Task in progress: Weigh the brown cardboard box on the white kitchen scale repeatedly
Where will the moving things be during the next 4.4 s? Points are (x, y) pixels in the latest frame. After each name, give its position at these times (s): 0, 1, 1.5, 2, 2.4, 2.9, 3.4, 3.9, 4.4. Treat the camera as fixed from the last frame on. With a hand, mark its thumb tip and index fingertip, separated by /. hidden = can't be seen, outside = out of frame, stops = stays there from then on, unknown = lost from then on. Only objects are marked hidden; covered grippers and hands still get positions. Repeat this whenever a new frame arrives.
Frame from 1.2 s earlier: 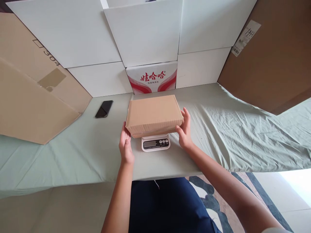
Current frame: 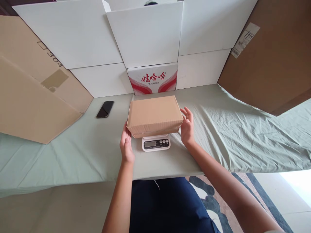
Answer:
small brown cardboard box: (155, 116) (152, 101) (152, 101) (152, 101) (152, 101) (152, 101) (152, 102) (150, 99) (152, 110)
left hand: (126, 137)/(126, 123) (134, 109)/(137, 105) (122, 108)/(124, 103) (133, 110)/(132, 108) (131, 111)/(129, 107) (129, 111)/(124, 107) (130, 110)/(127, 106) (133, 108)/(135, 110) (130, 133)/(128, 121)
right hand: (185, 119)/(184, 108) (167, 104)/(169, 93) (177, 100)/(181, 93) (177, 100)/(176, 96) (177, 100)/(174, 98) (175, 101)/(172, 98) (175, 101)/(171, 99) (168, 106)/(169, 94) (175, 129)/(181, 109)

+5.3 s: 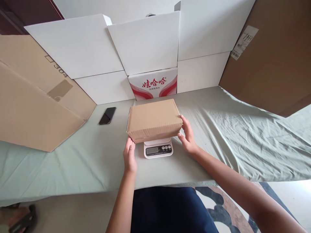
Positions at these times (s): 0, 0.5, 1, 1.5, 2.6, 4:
right hand: (178, 133)/(180, 116) (180, 133)/(180, 116) (180, 132)/(180, 116) (186, 126)/(187, 111) (184, 126)/(179, 114) (190, 118)/(183, 112)

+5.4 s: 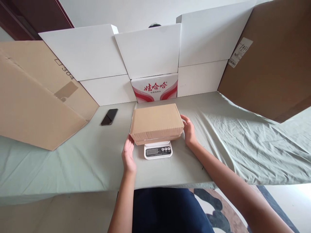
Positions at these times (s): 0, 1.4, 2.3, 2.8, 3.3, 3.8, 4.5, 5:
small brown cardboard box: (156, 124) (156, 124) (157, 123) (153, 104) (155, 108) stops
left hand: (125, 147)/(129, 134) (125, 146)/(129, 135) (133, 148)/(134, 134) (135, 115)/(137, 113) (138, 116)/(140, 114) (134, 116)/(135, 112) (134, 116)/(136, 112) (134, 115)/(138, 113)
right hand: (187, 120)/(179, 116) (186, 120)/(178, 116) (189, 126)/(181, 116) (171, 107)/(171, 97) (170, 110)/(171, 102) (175, 109)/(177, 101) (175, 109)/(174, 103) (174, 110)/(172, 104)

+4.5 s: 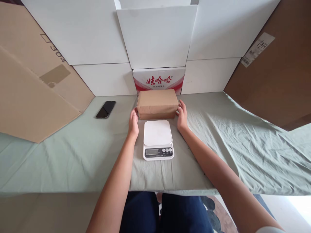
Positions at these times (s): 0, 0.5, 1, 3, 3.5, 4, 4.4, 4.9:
small brown cardboard box: (157, 104) (157, 104) (157, 104) (157, 104) (157, 105) (159, 100) (164, 123) (161, 123)
right hand: (179, 107)/(179, 101) (178, 108)/(176, 102) (177, 108)/(175, 102) (177, 108)/(174, 102) (174, 109)/(173, 99) (177, 114)/(186, 97) (183, 140)/(193, 121) (179, 140)/(189, 120)

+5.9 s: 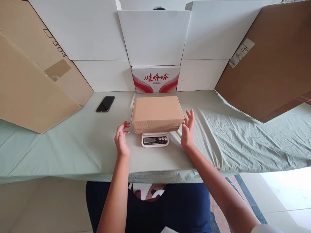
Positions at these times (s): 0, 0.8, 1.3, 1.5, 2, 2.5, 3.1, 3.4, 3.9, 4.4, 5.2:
small brown cardboard box: (157, 115) (157, 114) (155, 94) (154, 98) (154, 100) (154, 100) (154, 100) (154, 100) (157, 97) (156, 109) (154, 113)
left hand: (120, 131)/(126, 121) (130, 132)/(134, 122) (137, 103)/(139, 101) (137, 105)/(140, 107) (129, 105)/(130, 102) (130, 104)/(135, 104) (132, 104)/(137, 103) (132, 104)/(137, 103) (134, 106)/(140, 101) (130, 131)/(136, 117) (128, 133)/(133, 120)
right hand: (183, 124)/(191, 110) (179, 124)/(181, 111) (168, 104)/(176, 91) (167, 105)/(172, 95) (169, 105)/(175, 94) (167, 106)/(174, 95) (166, 106)/(171, 96) (165, 107)/(169, 96) (168, 106)/(171, 95) (172, 124)/(176, 110) (172, 126)/(174, 113)

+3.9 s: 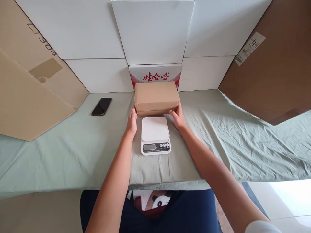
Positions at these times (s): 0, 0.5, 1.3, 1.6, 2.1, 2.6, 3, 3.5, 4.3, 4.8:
small brown cardboard box: (157, 98) (157, 113) (154, 117) (154, 118) (154, 118) (154, 118) (154, 118) (155, 96) (153, 103) (154, 102)
left hand: (132, 109)/(138, 103) (127, 139)/(134, 122) (125, 141)/(131, 125) (125, 142)/(131, 126) (124, 141)/(128, 125) (115, 141)/(119, 124) (121, 141)/(128, 125) (127, 110)/(136, 106) (130, 108)/(136, 104) (130, 109)/(136, 104)
right hand: (169, 109)/(173, 96) (175, 129)/(179, 113) (175, 132)/(177, 117) (175, 132)/(178, 117) (176, 131)/(179, 117) (189, 123)/(189, 113) (181, 128)/(180, 113) (173, 108)/(178, 91) (167, 110)/(172, 96) (168, 108)/(171, 96)

